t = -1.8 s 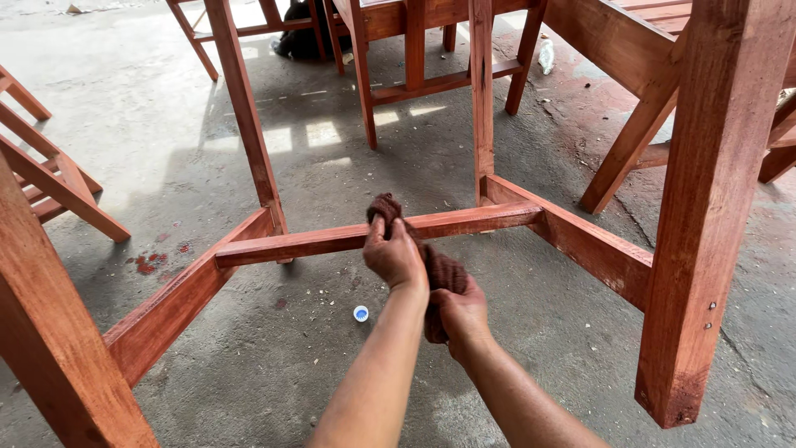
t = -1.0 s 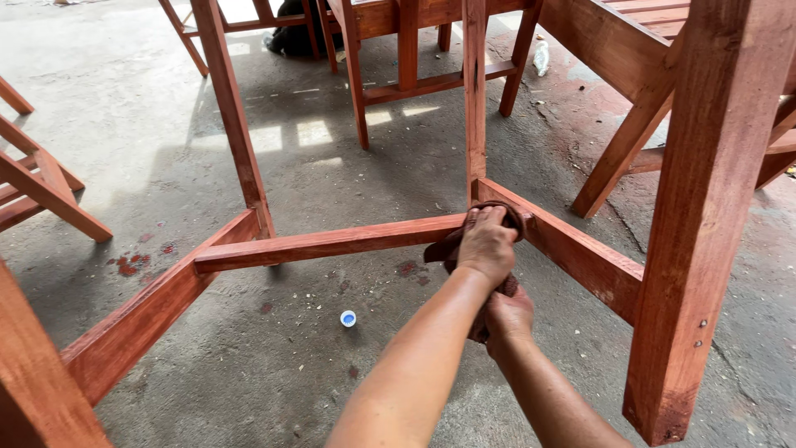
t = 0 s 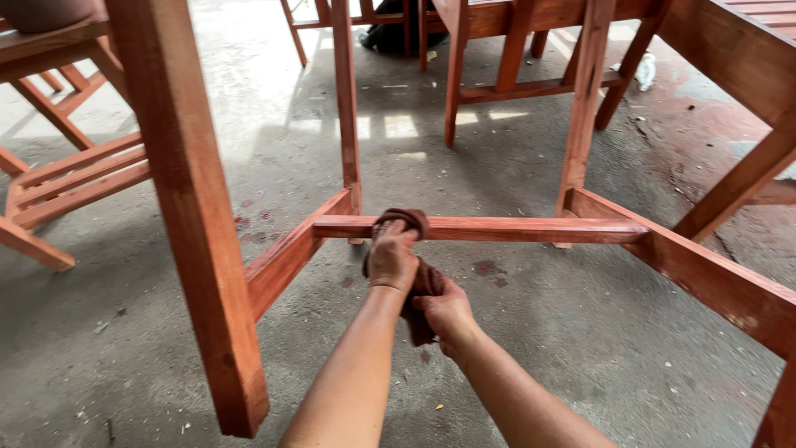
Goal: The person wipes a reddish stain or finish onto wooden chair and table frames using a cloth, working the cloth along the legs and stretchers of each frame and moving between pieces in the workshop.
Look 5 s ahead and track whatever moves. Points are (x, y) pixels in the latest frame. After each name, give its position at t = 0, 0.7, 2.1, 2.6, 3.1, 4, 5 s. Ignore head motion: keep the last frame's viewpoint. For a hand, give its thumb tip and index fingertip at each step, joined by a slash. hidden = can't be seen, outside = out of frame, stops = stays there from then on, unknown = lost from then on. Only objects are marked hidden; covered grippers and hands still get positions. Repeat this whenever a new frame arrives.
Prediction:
brown stained cloth: (417, 274) (432, 265) (382, 213) (586, 237) (494, 249) (488, 222) (350, 223)
left hand: (407, 239)/(419, 229) (398, 201)/(411, 209) (442, 212)/(413, 204) (604, 262)/(623, 221) (479, 268)/(509, 252) (481, 237)/(507, 212) (390, 264)/(375, 202)
right hand: (414, 300)/(412, 274) (463, 251)/(435, 245) (546, 236)/(528, 242) (612, 204)/(593, 216) (594, 150)/(582, 154) (527, 207)/(521, 203) (522, 279)/(521, 262)

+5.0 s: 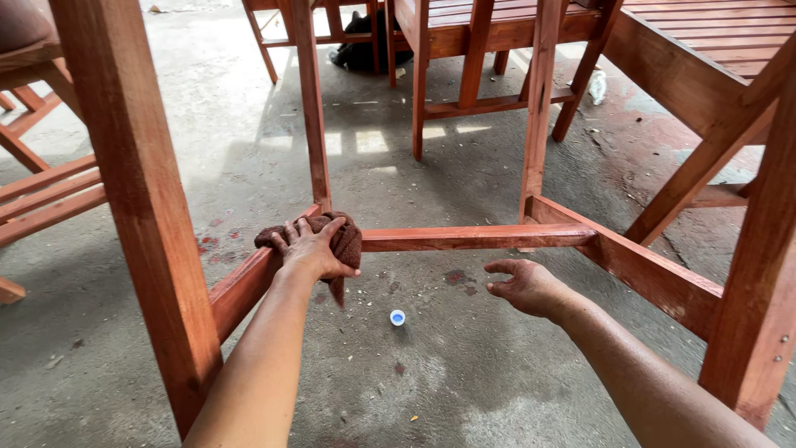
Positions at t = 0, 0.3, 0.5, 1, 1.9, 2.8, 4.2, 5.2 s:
brown stained cloth: (318, 239) (325, 233) (351, 229) (518, 222) (443, 229) (461, 233) (586, 289) (589, 281)
left hand: (360, 279)/(343, 216) (361, 255)/(359, 217) (386, 255)/(397, 223) (569, 236)/(576, 218) (443, 251)/(472, 235) (512, 231)/(510, 228) (591, 289)/(567, 274) (585, 241)/(603, 244)
right hand: (488, 287)/(487, 270) (517, 291)/(515, 276) (528, 288)/(526, 277) (589, 247)/(582, 245) (561, 260)/(555, 257) (615, 244)/(608, 242) (626, 224)/(608, 223) (614, 244)/(595, 245)

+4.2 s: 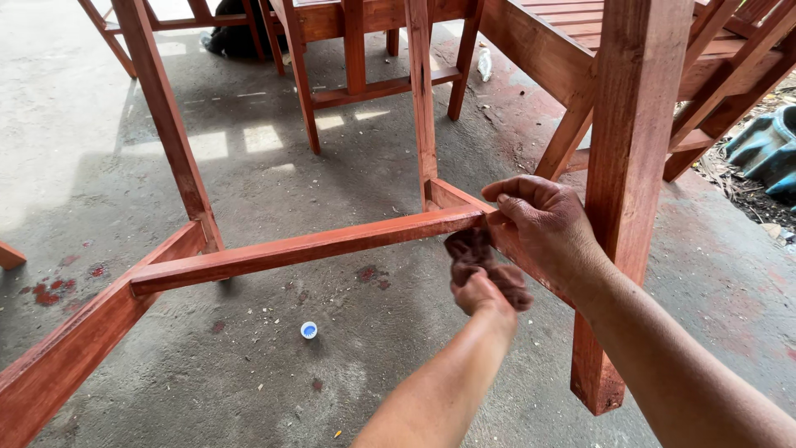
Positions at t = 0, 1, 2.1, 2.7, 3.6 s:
brown stained cloth: (483, 263) (482, 255) (505, 244) (510, 258) (546, 296)
left hand: (486, 262)/(465, 250) (474, 216)/(491, 217) (523, 250)/(518, 223) (519, 252)/(523, 230) (573, 271)/(585, 247)
right hand: (498, 197)/(483, 198) (491, 219)/(476, 222) (504, 193)/(489, 194) (505, 184)/(489, 186) (544, 182)/(527, 185)

